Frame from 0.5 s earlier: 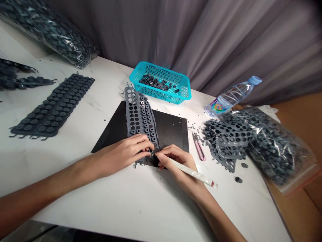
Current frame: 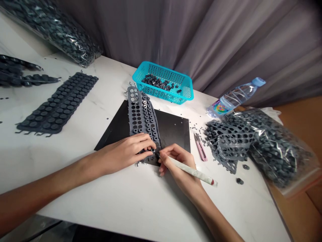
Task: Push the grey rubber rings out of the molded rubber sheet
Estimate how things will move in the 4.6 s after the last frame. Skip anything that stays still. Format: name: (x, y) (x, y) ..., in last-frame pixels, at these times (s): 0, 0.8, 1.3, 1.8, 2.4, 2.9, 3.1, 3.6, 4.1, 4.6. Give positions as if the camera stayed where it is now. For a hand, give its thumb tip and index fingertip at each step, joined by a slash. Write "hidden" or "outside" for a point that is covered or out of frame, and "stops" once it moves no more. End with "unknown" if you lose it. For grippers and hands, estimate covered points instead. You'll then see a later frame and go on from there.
white pen-shaped tool: (189, 170) (187, 170) (182, 181) (193, 172) (189, 173) (189, 173) (189, 173) (183, 179) (202, 171) (193, 176)
right hand: (161, 151)/(162, 156) (160, 151)/(162, 157) (159, 157)/(162, 164) (164, 152)/(165, 157) (162, 152)/(163, 158) (162, 152)/(163, 157) (161, 153)/(163, 156) (160, 157)/(162, 161) (175, 147)/(174, 153) (163, 157)/(163, 161)

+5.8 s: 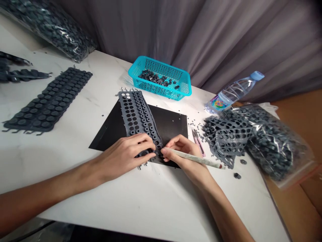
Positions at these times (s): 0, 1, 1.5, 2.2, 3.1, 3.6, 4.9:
white pen-shaped tool: (193, 159) (187, 157) (187, 158) (189, 158) (188, 159) (187, 162) (173, 163)
left hand: (153, 152)/(155, 152) (153, 153)/(152, 153) (152, 153)/(152, 152) (152, 152)/(154, 152) (153, 152)/(153, 152) (147, 153)/(155, 157) (154, 142)/(164, 145)
right hand: (163, 150)/(170, 148) (161, 154)/(162, 152) (161, 155)/(162, 153) (162, 155)/(163, 152) (163, 157)/(163, 154) (160, 155)/(163, 158) (167, 146)/(166, 149)

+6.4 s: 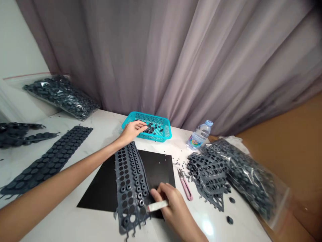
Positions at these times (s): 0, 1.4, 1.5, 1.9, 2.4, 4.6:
grey molded rubber sheet: (131, 178) (132, 181) (131, 181) (140, 171) (141, 171) (144, 168)
white pen-shaped tool: (160, 205) (155, 202) (156, 203) (155, 205) (171, 178) (170, 174)
left hand: (147, 127)/(146, 126) (132, 146)/(129, 145) (134, 144)/(131, 144) (150, 140)/(150, 140) (137, 152)/(140, 149) unknown
right hand: (153, 189)/(161, 203) (147, 196)/(155, 196) (148, 196)/(154, 198) (151, 193)/(156, 197) (165, 177)/(169, 178) unknown

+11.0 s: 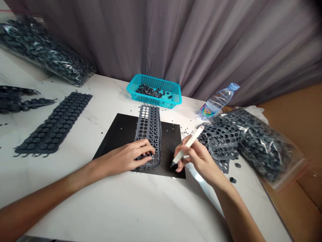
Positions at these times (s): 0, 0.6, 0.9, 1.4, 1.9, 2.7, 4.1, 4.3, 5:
white pen-shaped tool: (188, 147) (184, 158) (182, 163) (182, 170) (179, 170) (180, 174) stops
right hand: (179, 145)/(182, 149) (163, 156)/(162, 156) (160, 157)/(160, 162) (158, 158)/(160, 162) (158, 158)/(159, 160) (159, 161)/(159, 163) (158, 158)/(159, 161) stops

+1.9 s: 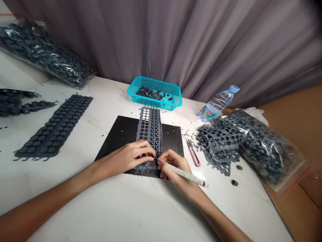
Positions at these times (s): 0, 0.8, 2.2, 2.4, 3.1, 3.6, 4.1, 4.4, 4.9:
white pen-shaped tool: (182, 173) (182, 175) (184, 174) (184, 174) (183, 175) (179, 181) (192, 176) (186, 175) (185, 175)
right hand: (160, 161)/(161, 162) (161, 164)/(161, 166) (160, 161)/(161, 163) (160, 161)/(162, 164) (160, 161)/(161, 165) (160, 165)/(162, 172) (165, 159)/(167, 156) (161, 166)/(161, 166) (160, 160)/(161, 164)

